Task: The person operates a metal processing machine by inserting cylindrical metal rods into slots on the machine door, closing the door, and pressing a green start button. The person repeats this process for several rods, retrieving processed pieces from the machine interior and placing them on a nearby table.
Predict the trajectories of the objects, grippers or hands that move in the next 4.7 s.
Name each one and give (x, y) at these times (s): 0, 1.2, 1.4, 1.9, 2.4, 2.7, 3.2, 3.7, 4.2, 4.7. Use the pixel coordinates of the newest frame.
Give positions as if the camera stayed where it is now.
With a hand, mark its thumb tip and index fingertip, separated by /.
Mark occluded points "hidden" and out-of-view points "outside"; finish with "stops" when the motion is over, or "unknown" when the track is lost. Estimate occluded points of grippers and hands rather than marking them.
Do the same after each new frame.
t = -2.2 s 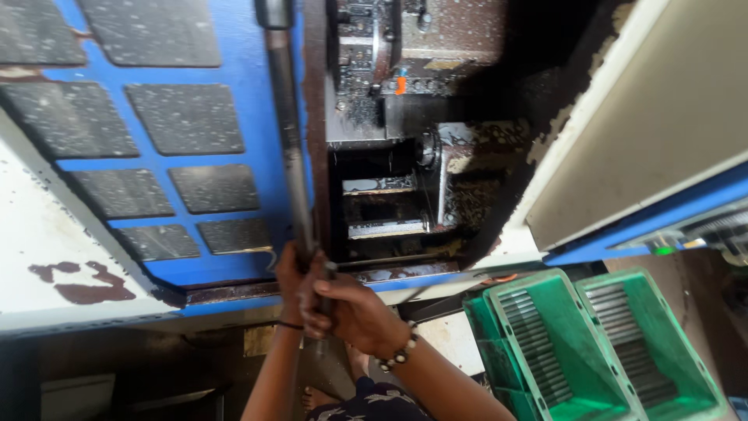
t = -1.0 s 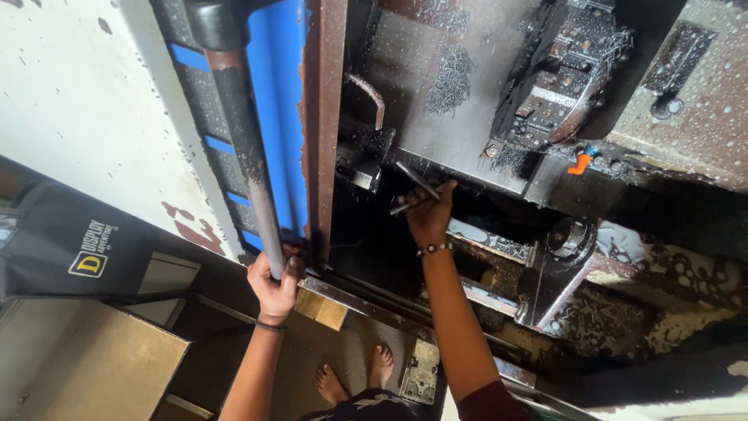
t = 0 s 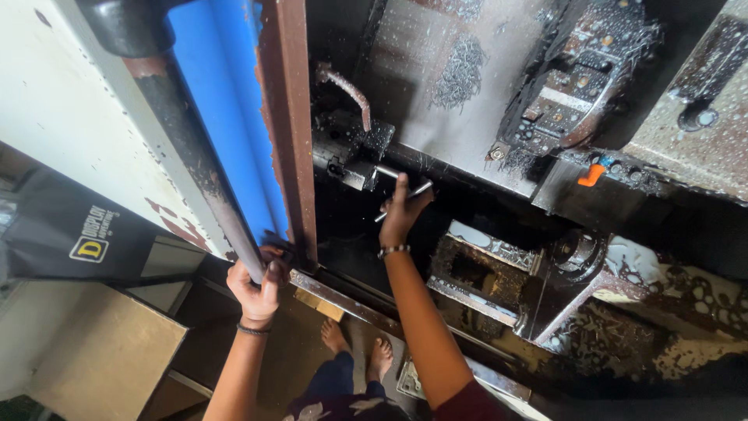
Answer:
blue sliding machine door with grid windows: (228, 134) (246, 133) (248, 125) (288, 146) (283, 178) (272, 134) (407, 119) (425, 178) (425, 178) hidden
machined steel rod: (404, 201) (383, 192) (402, 210) outside outside outside outside outside outside outside
left hand: (273, 259)/(277, 256) (274, 261)/(277, 257) (277, 248)/(279, 249) (280, 221)/(273, 210) (278, 233)/(285, 224) (316, 239)/(277, 204) (457, 353)/(444, 304) outside outside outside
right hand: (398, 171)/(418, 178) (357, 185)/(403, 176) (380, 198)/(412, 188) outside outside outside outside (290, 395)/(284, 406) outside outside

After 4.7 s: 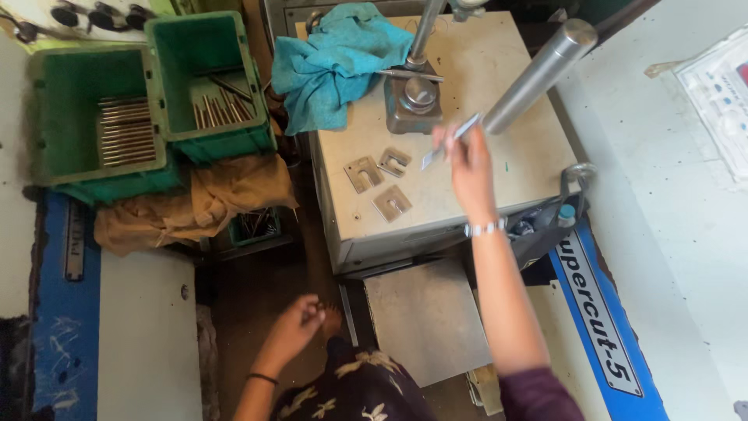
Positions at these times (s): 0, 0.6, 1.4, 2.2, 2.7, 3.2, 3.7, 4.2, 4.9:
machined steel rod: (451, 139) (443, 76) (447, 69) (443, 67) (442, 65) (444, 65) (437, 69) (437, 69) hidden
left hand: (322, 314)/(315, 299) (56, 293)/(54, 287) (40, 344)/(55, 336) (38, 354)/(39, 341) (104, 317)/(102, 309) (77, 335)/(74, 329) outside outside outside
right hand: (449, 137)/(448, 137) (430, 97)/(440, 85) (431, 90)/(445, 74) (428, 89)/(439, 78) (425, 87)/(437, 80) (430, 91)/(448, 79) (287, 212)/(282, 209) (199, 137)/(196, 133) (198, 117)/(203, 108)

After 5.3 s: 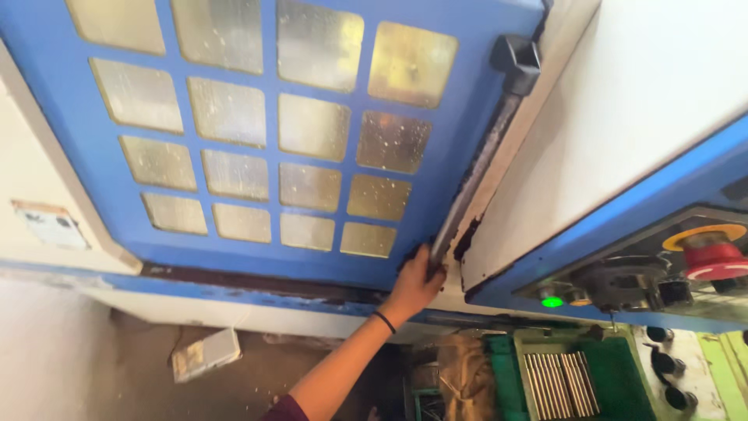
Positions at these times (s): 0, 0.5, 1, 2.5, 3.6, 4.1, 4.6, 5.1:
cylindrical steel rod: hidden (505, 371) (350, 253) (362, 274) (349, 283) stops
left hand: (443, 271)/(431, 246) (456, 278)/(448, 256) (454, 274)/(444, 256) (445, 283)/(436, 260) stops

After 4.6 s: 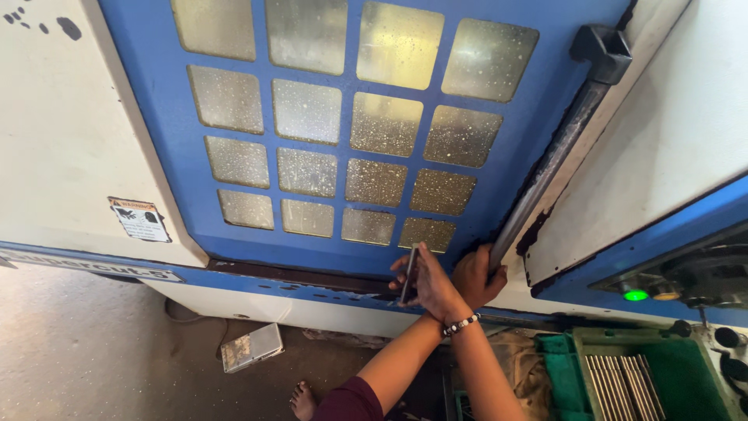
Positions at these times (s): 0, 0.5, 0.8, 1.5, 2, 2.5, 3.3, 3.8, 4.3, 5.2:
blue sliding machine door with grid windows: (347, 129) (347, 129) (347, 129) (347, 129) (347, 129) (347, 129) (347, 129) (347, 129) (347, 129) (228, 126)
cylindrical steel rod: (409, 275) (408, 272) (404, 274) (411, 272) (411, 276) (410, 276) (415, 287) (416, 277) (421, 262) (298, 260)
left hand: (503, 269)/(493, 250) (504, 270)/(494, 250) (503, 269)/(493, 249) (504, 269)/(493, 249) (504, 269)/(492, 248) (499, 270)/(488, 249) (484, 257)/(473, 246) (496, 259)/(485, 253) (518, 266)/(505, 248) (328, 247)/(334, 236)
right hand: (426, 245)/(398, 268) (418, 248)/(395, 265) (411, 253)/(395, 264) (425, 248)/(402, 264) (420, 249)/(401, 274) (420, 251)/(400, 271) (415, 262)/(406, 289) (422, 251)/(402, 273) (429, 238)/(410, 253) (328, 236)/(299, 244)

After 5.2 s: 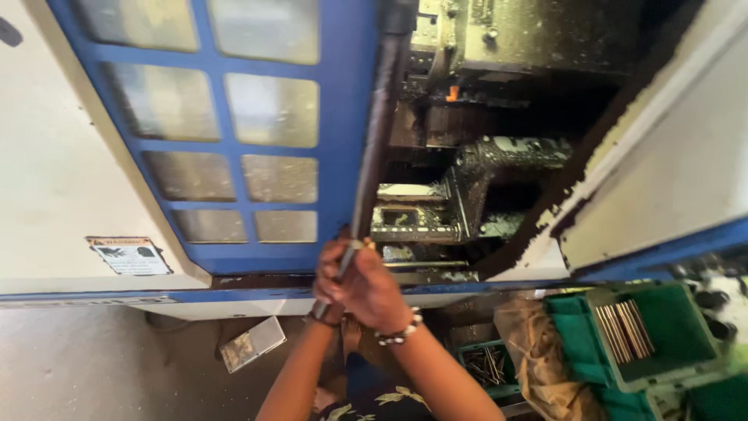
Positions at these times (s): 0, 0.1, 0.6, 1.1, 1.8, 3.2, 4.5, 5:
blue sliding machine door with grid windows: (234, 134) (209, 126) (224, 100) (214, 129) (217, 145) (246, 120) (270, 250) (310, 215)
cylindrical steel rod: (337, 278) (365, 248) (308, 203) (324, 156) (311, 161) (308, 157) (300, 151) (300, 151)
machined steel rod: hidden hidden (293, 171) (336, 180) (331, 178) (319, 188) (640, 315) (523, 324)
left hand: (341, 244)/(346, 231) (338, 245)/(336, 238) (269, 264)/(265, 264) (266, 287)/(261, 289) (264, 294)/(263, 305) (276, 278)/(272, 277) (234, 231)/(232, 230) unknown
right hand: (366, 247)/(334, 260) (392, 228)/(361, 246) (311, 175)/(301, 173) (356, 160)/(336, 167) (330, 165)/(326, 171) (297, 201)/(322, 174) (630, 310)/(648, 287) (523, 330)/(507, 318)

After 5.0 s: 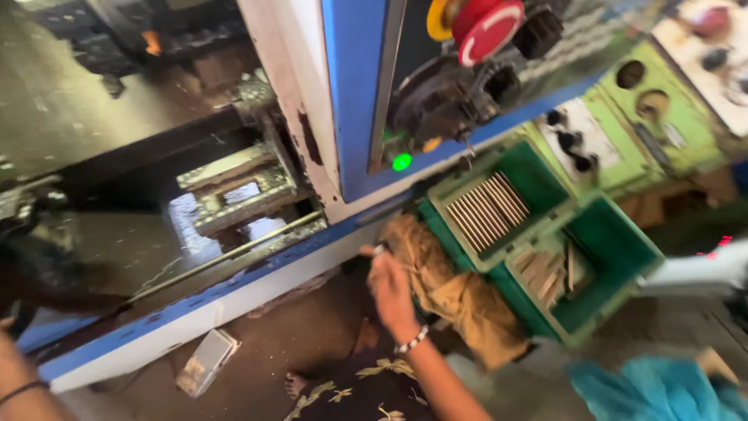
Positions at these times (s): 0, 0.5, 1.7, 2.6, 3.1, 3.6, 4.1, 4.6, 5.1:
blue sliding machine door with grid windows: (42, 263) (52, 216) hidden hidden hidden hidden hidden hidden hidden
machined steel rod: (379, 254) (348, 257) (391, 323) outside (515, 395) outside outside (539, 405) outside
right hand: (377, 261)/(364, 254) (349, 257)/(337, 266) (378, 342)/(399, 326) outside outside outside outside outside outside

